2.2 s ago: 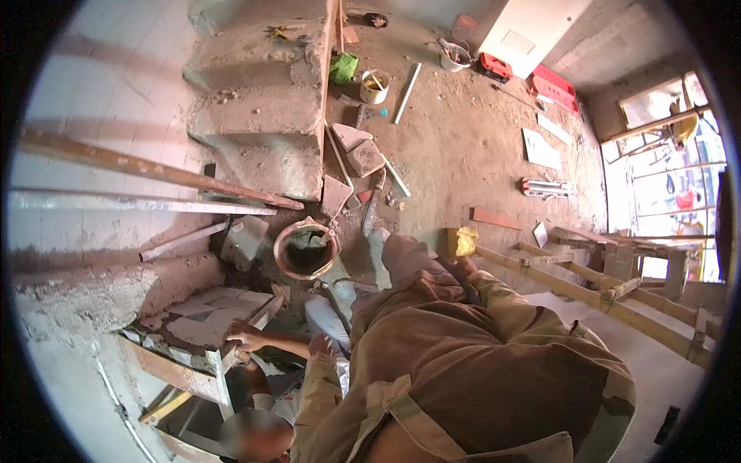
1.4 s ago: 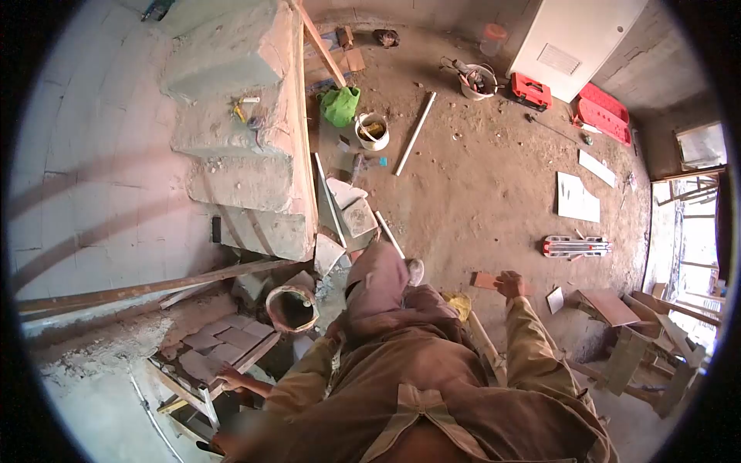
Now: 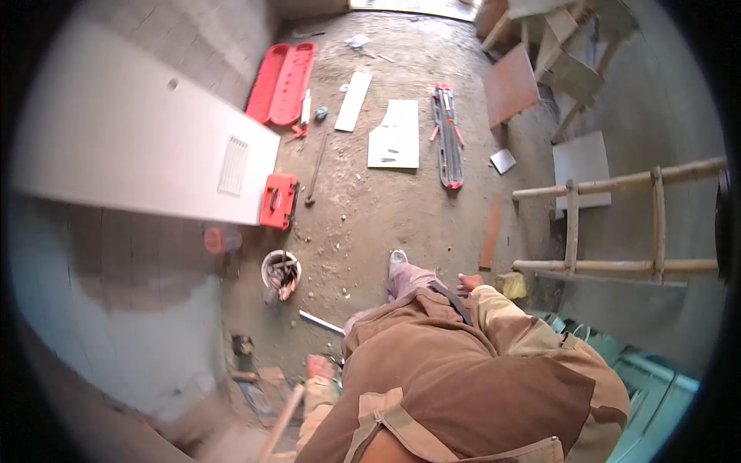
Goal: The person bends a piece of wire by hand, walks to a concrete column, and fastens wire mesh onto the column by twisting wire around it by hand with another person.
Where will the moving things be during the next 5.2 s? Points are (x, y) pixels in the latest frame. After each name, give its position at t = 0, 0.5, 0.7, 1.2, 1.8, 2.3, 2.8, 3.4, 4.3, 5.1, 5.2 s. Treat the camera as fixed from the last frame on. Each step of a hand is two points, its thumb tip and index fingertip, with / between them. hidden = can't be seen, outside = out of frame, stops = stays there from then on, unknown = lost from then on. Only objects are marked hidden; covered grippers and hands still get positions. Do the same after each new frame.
left hand: (313, 351)/(319, 350) (303, 237)/(297, 244) (291, 155)/(292, 162) (337, 44)/(334, 51) outside/(364, 4) outside outside outside outside outside outside
right hand: (457, 275)/(458, 281) (463, 244)/(457, 251) (433, 208)/(437, 220) (421, 92)/(427, 100) outside outside outside outside outside outside outside

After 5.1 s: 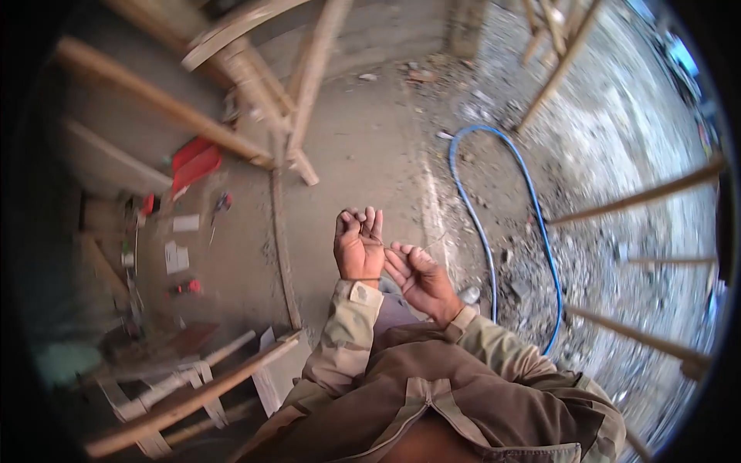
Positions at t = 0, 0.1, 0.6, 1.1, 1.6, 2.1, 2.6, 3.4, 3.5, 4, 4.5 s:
thin metal wire: (373, 242) (306, 251) (187, 266) (149, 273) (128, 287) (118, 276) (107, 285) (96, 294) (96, 297) (93, 313) (99, 333)
left hand: (347, 215)/(351, 216) (277, 221)/(282, 221) (170, 267)/(174, 260) (145, 262)/(147, 261) (126, 287)/(126, 281) (115, 282)/(114, 280) (102, 284)/(101, 283) (95, 300)/(94, 299) (94, 304)/(93, 302) (93, 320)/(93, 318) (102, 336)/(101, 336)
right hand: (419, 250)/(406, 246) (343, 252)/(332, 246) (201, 264)/(194, 264) (155, 262)/(159, 261) (127, 273)/(128, 274) (120, 269)/(121, 267) (97, 273)/(98, 273) (97, 289)/(98, 288) (99, 293)/(100, 293) (93, 306)/(93, 307) (96, 329)/(96, 328)

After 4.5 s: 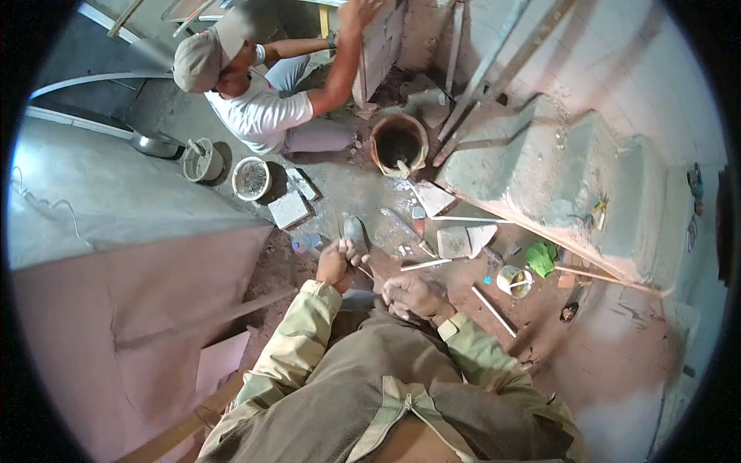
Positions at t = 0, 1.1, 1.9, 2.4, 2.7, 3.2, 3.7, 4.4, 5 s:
thin metal wire: (364, 271) (363, 191) (365, 205) (364, 205) (365, 205) (364, 207) (365, 205) (369, 206) (372, 222)
left hand: (348, 241)/(347, 248) (326, 174)/(338, 176) (329, 188)/(337, 189) (330, 187)/(338, 189) (333, 186)/(343, 188) (331, 191)/(338, 192) (333, 190)/(341, 192) (334, 191)/(345, 192) (334, 203)/(344, 204)
right hand: (387, 292)/(389, 303) (394, 196)/(392, 204) (389, 208)/(390, 218) (387, 207)/(388, 220) (391, 206)/(391, 216) (385, 211)/(388, 222) (389, 212)/(391, 222) (393, 209)/(394, 221) (393, 234)/(395, 237)

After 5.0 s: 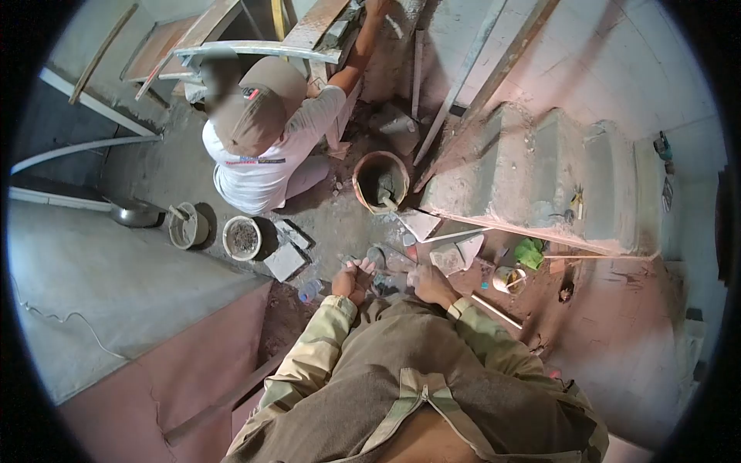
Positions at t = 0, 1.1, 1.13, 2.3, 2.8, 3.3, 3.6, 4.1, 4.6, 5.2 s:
thin metal wire: (389, 272) (370, 206) (373, 197) (418, 21) outside (399, 25) (398, 27) (403, 34) (399, 99) (422, 143)
left hand: (351, 262)/(359, 261) (365, 221)/(382, 229) (363, 218)/(379, 229) (374, 88)/(380, 94) (389, 16)/(395, 18) (391, 83)/(396, 84) (381, 117)/(386, 122) (380, 108)/(385, 116) (378, 132)/(383, 141) (363, 162)/(369, 161)
right hand: (410, 279)/(411, 280) (373, 187)/(367, 193) (377, 178)/(371, 183) (427, 24)/(422, 23) outside (401, 27)/(399, 26) (401, 29)/(400, 28) (407, 36)/(406, 34) (401, 100)/(399, 100) (428, 136)/(428, 133)

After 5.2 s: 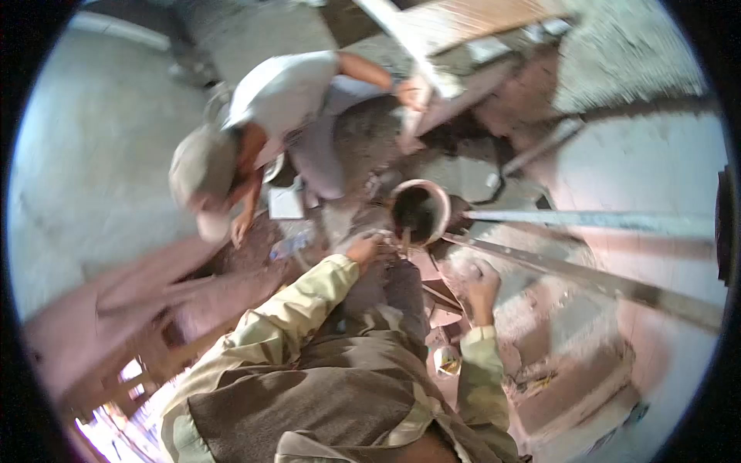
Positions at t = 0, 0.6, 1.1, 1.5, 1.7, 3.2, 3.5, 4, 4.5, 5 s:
thin metal wire: (454, 266) (404, 276) (381, 326) (387, 338) (395, 314) (448, 253) (433, 265) (646, 119) (468, 259) (512, 309)
left hand: (383, 232)/(391, 233) (283, 292)/(289, 292) (255, 325)/(259, 324) (265, 282)/(266, 266) (289, 282)/(297, 271) (346, 212)/(356, 205) (354, 152)/(361, 150) (417, 99)/(415, 84) (424, 114)/(427, 113) (422, 97)/(423, 98)
right hand: (465, 267)/(470, 260) (408, 287)/(403, 281) (383, 336)/(379, 331) (393, 342)/(388, 339) (400, 318)/(396, 318) (461, 259)/(456, 248) (458, 269)/(446, 259) (625, 130)/(623, 116) (458, 268)/(454, 257) (519, 309)/(518, 300)

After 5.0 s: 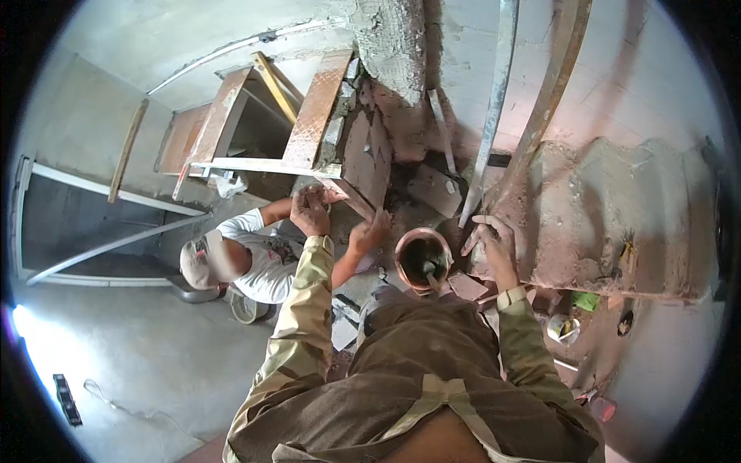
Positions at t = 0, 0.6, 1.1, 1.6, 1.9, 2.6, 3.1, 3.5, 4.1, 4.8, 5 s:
thin metal wire: (476, 231) (408, 236) (327, 181) (367, 193) (367, 189) (356, 149) (356, 163) (355, 153) (359, 155) (353, 136) (354, 140)
left hand: (316, 191)/(318, 191) (320, 202)/(326, 202) (292, 167)/(297, 168) (287, 188)/(296, 189) (296, 180)/(302, 182) (347, 147)/(345, 142) (352, 151)/(346, 149) (350, 148)/(347, 144) (347, 157)/(349, 154) (344, 144)/(341, 141) (346, 143)/(342, 142)
right hand: (478, 226)/(474, 223) (384, 210)/(386, 217) (360, 211)/(359, 215) (371, 201)/(373, 205) (367, 186)/(370, 187) (348, 152)/(346, 153) (353, 166)/(349, 167) (365, 153)/(357, 153) (376, 153)/(371, 153) (349, 137)/(347, 142) (346, 145)/(348, 148)

